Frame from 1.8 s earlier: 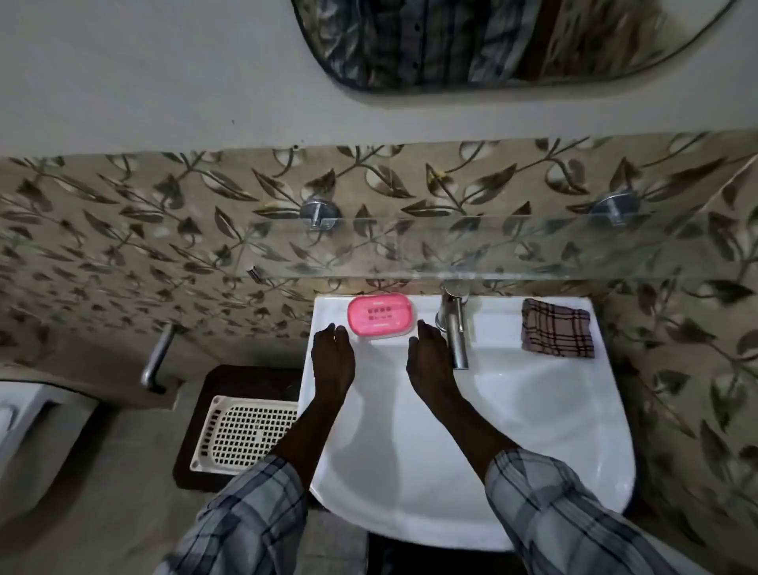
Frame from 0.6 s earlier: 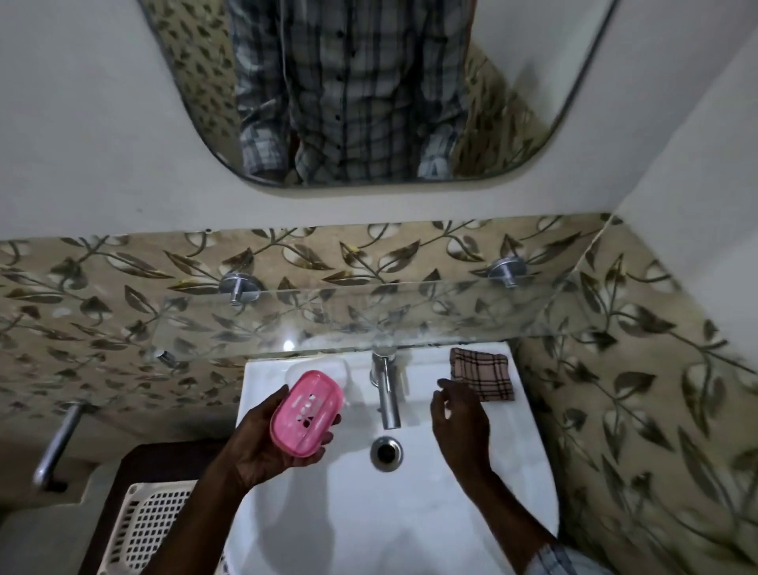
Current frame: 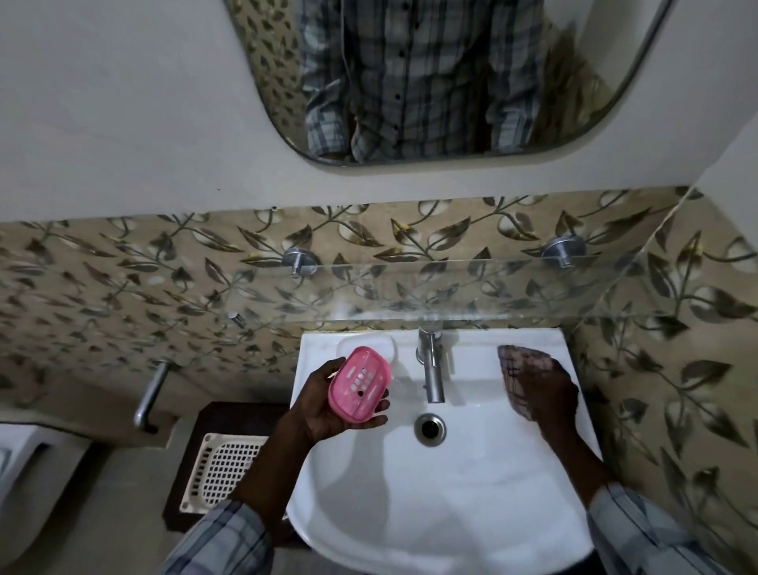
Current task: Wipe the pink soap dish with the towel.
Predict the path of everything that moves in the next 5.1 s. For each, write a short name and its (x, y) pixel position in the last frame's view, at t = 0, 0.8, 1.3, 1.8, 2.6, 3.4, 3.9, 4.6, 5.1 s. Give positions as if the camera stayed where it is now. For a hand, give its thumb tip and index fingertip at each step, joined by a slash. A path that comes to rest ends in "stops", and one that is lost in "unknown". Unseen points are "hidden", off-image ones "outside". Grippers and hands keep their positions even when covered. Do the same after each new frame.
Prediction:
pink soap dish: (360, 384) (371, 408) (380, 408) (373, 389) (368, 386) (367, 378) (364, 379) (369, 392) (356, 385)
plaid towel: (523, 376) (384, 398) (396, 391) (403, 363) (393, 425) (385, 429) (408, 378) (397, 370) (426, 380)
left hand: (353, 361)/(385, 385) (391, 370)/(412, 386) (386, 364)/(410, 392) (375, 354)/(401, 377) (374, 357)/(397, 373) (369, 348)/(392, 362) (358, 354)/(383, 357) (369, 364)/(385, 360) (346, 364)/(373, 368)
right hand: (521, 371)/(522, 357) (390, 391)/(380, 372) (399, 387)/(385, 370) (409, 380)/(394, 361) (397, 410)/(378, 398) (394, 408)/(372, 400) (410, 361)/(418, 351) (389, 355)/(396, 357) (425, 362)/(427, 361)

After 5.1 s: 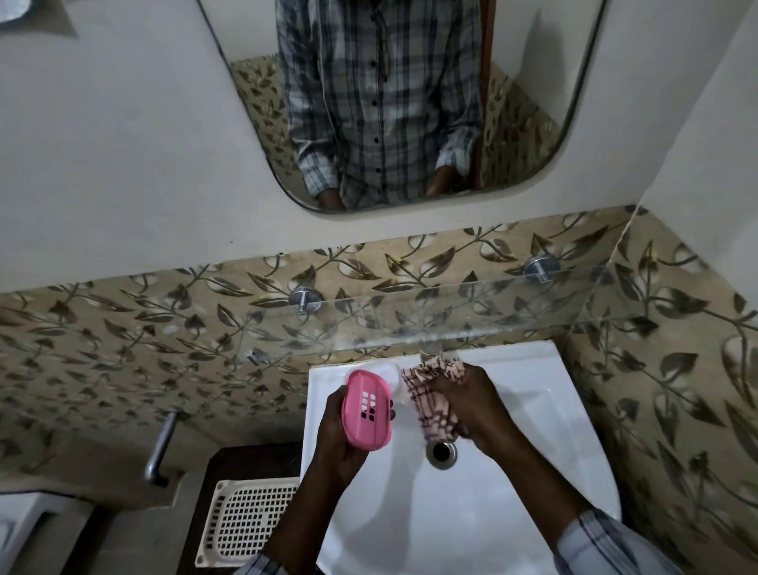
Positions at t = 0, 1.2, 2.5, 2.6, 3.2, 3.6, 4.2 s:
pink soap dish: (367, 409) (366, 423) (383, 413) (380, 402) (369, 418) (373, 424) (382, 441)
plaid towel: (432, 397) (432, 424) (400, 395) (390, 428) (387, 448) (385, 394) (415, 401)
left hand: (356, 390)/(382, 392) (360, 397)/(387, 416) (371, 378)/(396, 389) (367, 374)/(386, 385) (355, 394)/(391, 409) (357, 396)/(387, 398) (374, 405)/(404, 425)
right hand: (430, 380)/(431, 379) (436, 407)/(429, 408) (405, 399)/(396, 376) (392, 418)/(388, 401) (403, 437)/(372, 428) (393, 395)/(383, 379) (400, 407)/(402, 394)

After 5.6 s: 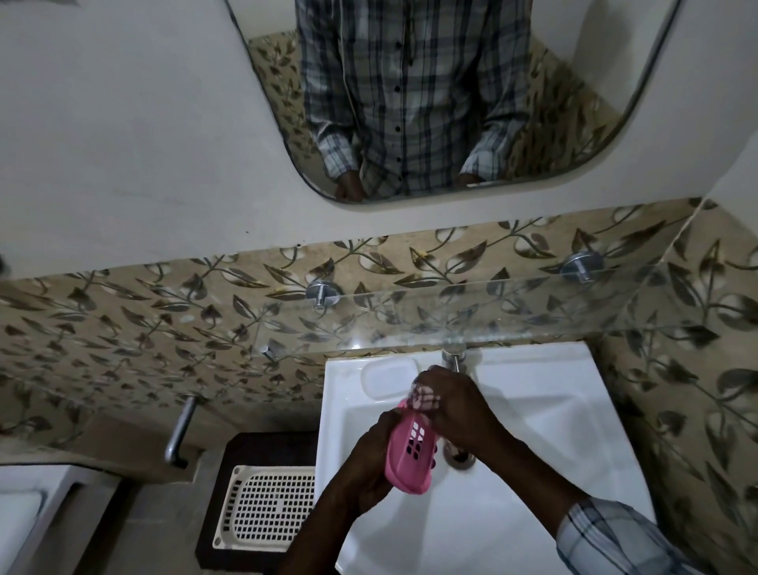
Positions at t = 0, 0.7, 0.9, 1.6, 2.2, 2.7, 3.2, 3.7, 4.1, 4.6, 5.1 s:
pink soap dish: (412, 447) (397, 437) (388, 430) (385, 419) (403, 421) (420, 398) (376, 418) (372, 410) (381, 414) (380, 425) (384, 423)
plaid towel: (425, 400) (410, 400) (434, 398) (431, 426) (425, 430) (456, 454) (456, 451) (420, 438) (443, 402) (424, 430) (435, 419)
left hand: (399, 411)/(423, 424) (392, 403)/(423, 418) (377, 392)/(415, 418) (375, 384)/(400, 400) (401, 386)/(422, 406) (414, 402)/(423, 384) (365, 391)/(395, 407) (351, 384)/(385, 394) (366, 380)/(392, 393) (367, 392)/(395, 409) (368, 390)/(393, 404)
right hand: (419, 403)/(423, 403) (419, 400)/(402, 388) (438, 401)/(421, 388) (412, 388)/(414, 390) (416, 398)/(425, 410) (414, 429)/(419, 425) (432, 426)/(440, 416) (429, 439)/(415, 428) (431, 439)/(409, 444) (437, 428)/(406, 418) (418, 444)/(402, 441)

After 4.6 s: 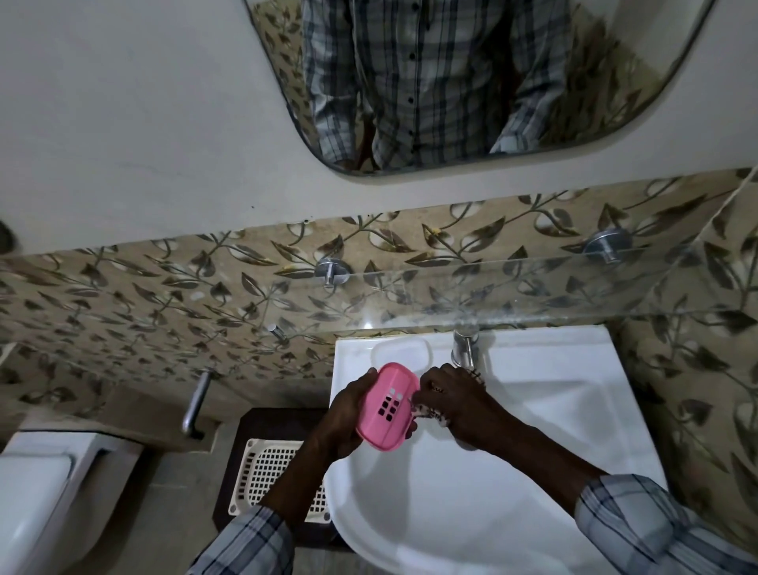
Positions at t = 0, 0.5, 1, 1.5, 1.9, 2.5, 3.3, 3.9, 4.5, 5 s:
pink soap dish: (388, 405) (393, 403) (384, 398) (387, 396) (386, 407) (384, 420) (381, 397) (387, 386) (377, 383) (382, 387)
plaid towel: (434, 411) (445, 401) (467, 384) (385, 427) (431, 431) (394, 380) (407, 370) (393, 380) (418, 412) (407, 419)
left hand: (376, 372)/(404, 390) (377, 371)/(403, 385) (364, 370)/(402, 390) (373, 376)/(410, 389) (364, 385)/(386, 377) (385, 374)/(415, 380) (371, 370)/(406, 382) (361, 365)/(397, 372) (372, 372)/(385, 370) (370, 366)/(388, 374)
right hand: (447, 410)/(416, 399) (427, 425)/(411, 422) (454, 369)/(454, 347) (407, 446)/(370, 428) (425, 386)/(424, 382) (403, 405)/(374, 399) (404, 395)/(385, 396) (387, 394)/(378, 387) (409, 395)/(414, 382) (403, 410)/(402, 394)

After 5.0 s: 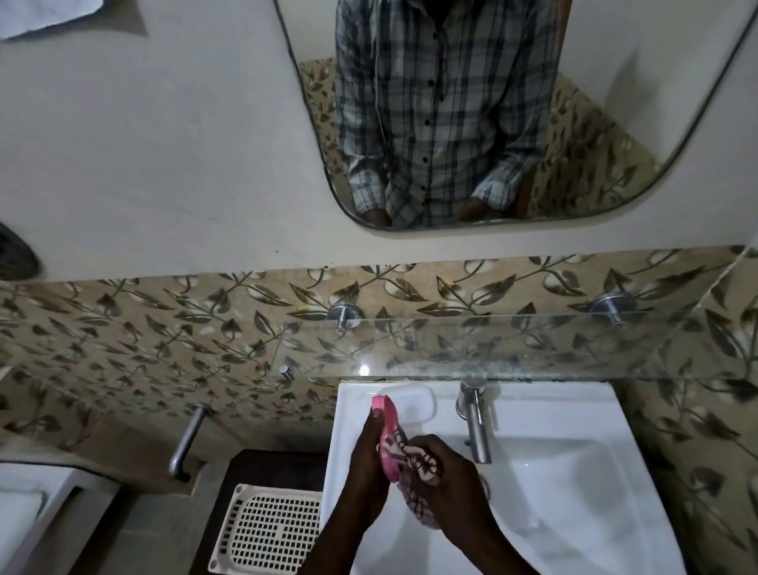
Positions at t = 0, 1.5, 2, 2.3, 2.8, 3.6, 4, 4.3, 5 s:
pink soap dish: (387, 436) (406, 413) (414, 400) (416, 419) (409, 432) (412, 433) (414, 443) (399, 453) (418, 479)
plaid towel: (415, 473) (419, 448) (429, 439) (434, 476) (440, 452) (427, 473) (433, 483) (477, 435) (434, 421)
left hand: (377, 413)/(393, 421) (400, 389)/(427, 403) (411, 394)/(433, 400) (409, 413)/(420, 400) (377, 401)/(404, 396) (405, 411)/(436, 423) (400, 414)/(420, 424) (387, 424)/(411, 433) (414, 452)/(437, 449)
right hand: (410, 463)/(411, 446) (413, 445)/(403, 422) (426, 405)/(421, 399) (427, 440)/(421, 446) (412, 436)/(422, 422) (432, 448)/(419, 438) (458, 471)/(434, 457) (483, 435)/(484, 403) (447, 450)/(451, 429)

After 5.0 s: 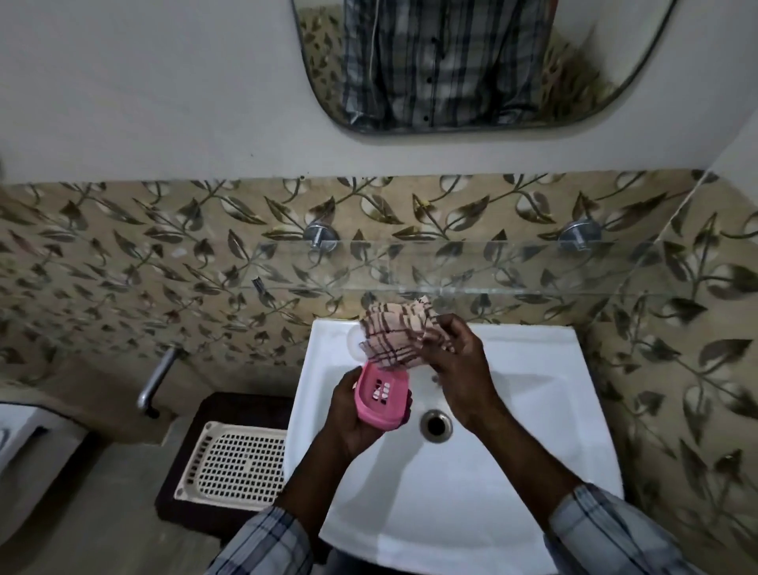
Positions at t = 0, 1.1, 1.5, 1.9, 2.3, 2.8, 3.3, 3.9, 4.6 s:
pink soap dish: (383, 394) (377, 409) (376, 413) (359, 412) (363, 404) (378, 387) (361, 383) (352, 390) (346, 376)
plaid towel: (400, 332) (385, 378) (426, 400) (407, 398) (373, 393) (383, 405) (368, 400) (377, 389) (361, 381)
left hand: (380, 367)/(404, 370) (371, 373)/(406, 364) (374, 401)/(392, 406) (361, 391)/(382, 397) (367, 377)/(394, 390) (381, 367)/(409, 387) (359, 361)/(379, 368) (355, 359)/(380, 376) (336, 331)/(372, 362)
right hand: (412, 359)/(416, 338) (401, 427)/(391, 371) (435, 404)/(431, 380) (423, 414)/(411, 368) (388, 413)/(374, 379) (393, 432)/(374, 408) (373, 409)/(361, 408) (378, 396)/(368, 388) (364, 402)/(360, 378)

